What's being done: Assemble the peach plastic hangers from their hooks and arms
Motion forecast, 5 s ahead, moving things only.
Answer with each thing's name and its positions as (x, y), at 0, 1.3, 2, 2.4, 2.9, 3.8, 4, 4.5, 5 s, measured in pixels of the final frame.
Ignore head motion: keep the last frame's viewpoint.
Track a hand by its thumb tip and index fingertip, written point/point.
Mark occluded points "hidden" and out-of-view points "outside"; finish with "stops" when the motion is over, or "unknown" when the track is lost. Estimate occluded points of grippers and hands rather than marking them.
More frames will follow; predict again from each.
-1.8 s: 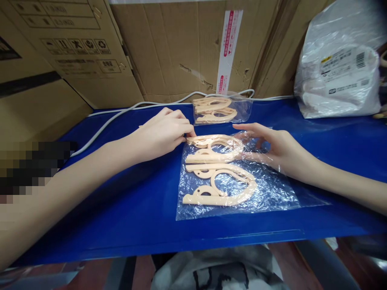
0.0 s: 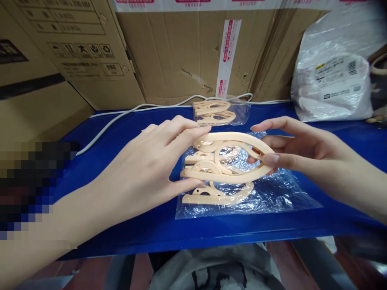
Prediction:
clear plastic bag for hangers: (245, 185) (245, 185) (245, 185) (238, 175) stops
folded peach plastic hanger: (230, 156) (245, 166) (298, 165) (258, 177) (231, 184) (221, 183) stops
folded peach plastic hanger: (160, 139) (160, 139) (160, 139) (160, 139) (160, 139) (160, 139) (160, 139) (161, 138) (157, 126)
left hand: (205, 177)/(215, 133) (235, 185)/(237, 142) (184, 198)/(192, 161) (184, 198)/(185, 165) (185, 198)/(174, 191) (184, 194)/(177, 199) (182, 197)/(178, 198) (160, 141)/(163, 127) (159, 138)/(154, 105)
right hand: (261, 158)/(252, 133) (252, 187)/(237, 142) (297, 185)/(279, 138) (279, 192)/(258, 148) (264, 194)/(244, 152) (253, 189)/(233, 143) (252, 187)/(232, 143) (265, 159)/(253, 135) (284, 133)/(280, 102)

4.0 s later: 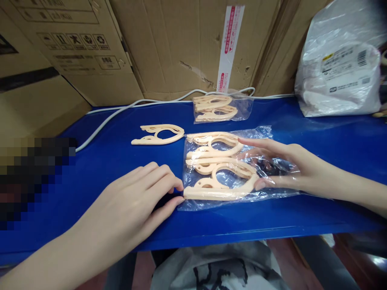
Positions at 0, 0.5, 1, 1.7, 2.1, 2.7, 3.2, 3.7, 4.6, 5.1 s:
clear plastic bag for hangers: (239, 171) (242, 171) (242, 171) (242, 171) (244, 169) (241, 171) (240, 171) (240, 172) (250, 168) (238, 163)
folded peach plastic hanger: (159, 135) (160, 134) (156, 122) (259, 128) (251, 139) (241, 153) (226, 154) (222, 154) hidden hidden
left hand: (182, 194)/(179, 196) (159, 137)/(162, 123) (158, 134)/(153, 99) (234, 176)/(235, 97) (229, 181)/(217, 124) (232, 188)/(220, 133) (229, 179)/(224, 137) (231, 179)/(227, 138) (268, 210)/(264, 162) (266, 216)/(282, 181)
right hand: (255, 184)/(234, 138) (269, 155)/(256, 130) (290, 127)/(286, 93) (264, 151)/(254, 89) unknown

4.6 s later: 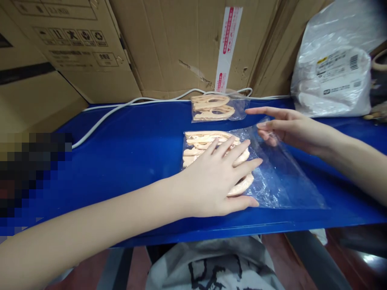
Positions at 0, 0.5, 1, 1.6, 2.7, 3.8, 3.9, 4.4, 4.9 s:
clear plastic bag for hangers: (245, 167) (234, 162) (225, 157) (220, 154) (216, 152) (243, 86) (230, 95) (213, 96) (213, 102)
left hand: (260, 207)/(259, 160) (258, 212)/(275, 178) (263, 187)/(251, 173) (261, 192)/(275, 173) (234, 195)/(237, 191) (277, 95)/(272, 105) (252, 105)/(251, 111) (223, 105)/(231, 103) (220, 106)/(227, 105)
right hand: (255, 127)/(245, 114) (257, 146)/(238, 113) (247, 153)/(229, 124) (241, 159)/(221, 136) (229, 139)/(219, 128) unknown

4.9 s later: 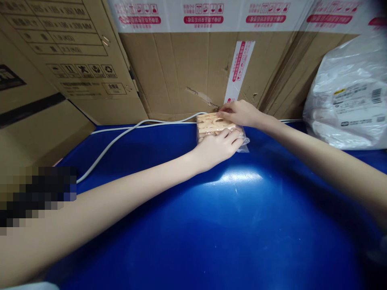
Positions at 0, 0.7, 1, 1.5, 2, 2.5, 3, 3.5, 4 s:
clear plastic bag for hangers: (221, 129) (222, 128) (227, 132) (227, 132) (227, 132) (227, 132) (226, 130) (229, 128) (221, 200)
left hand: (230, 141)/(236, 136) (230, 159)/(230, 141) (225, 185)/(219, 154) (213, 202)/(198, 161) (214, 209)/(201, 165) (213, 209)/(200, 166) (210, 121)/(205, 122) unknown
right hand: (218, 114)/(219, 114) (234, 115)/(228, 112) (235, 185)/(224, 166) (232, 205)/(222, 168) (234, 204)/(221, 171) (234, 203)/(222, 171) (239, 113)/(236, 106) (240, 108)/(237, 121) (247, 190)/(241, 173)

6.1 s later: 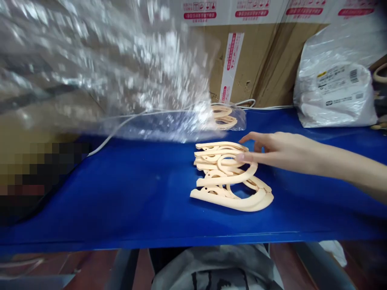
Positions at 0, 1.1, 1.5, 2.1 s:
clear plastic bag for hangers: hidden hidden (347, 143) (355, 135)

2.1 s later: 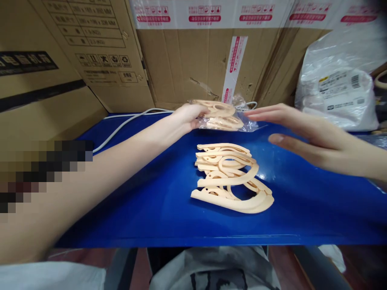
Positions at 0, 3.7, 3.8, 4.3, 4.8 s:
peach plastic folding hanger: hidden (219, 137) (224, 130) (236, 101) (266, 95)
small peach plastic hook: hidden hidden hidden (193, 89) (194, 111)
left hand: (210, 113)/(213, 105) (209, 122)/(206, 129) (213, 111)/(210, 118) (200, 68)/(199, 84) (198, 93)/(193, 106)
right hand: (270, 138)/(246, 118) (253, 128)/(240, 106) (232, 113)/(223, 104) (217, 74)/(217, 77) (227, 77)/(223, 85)

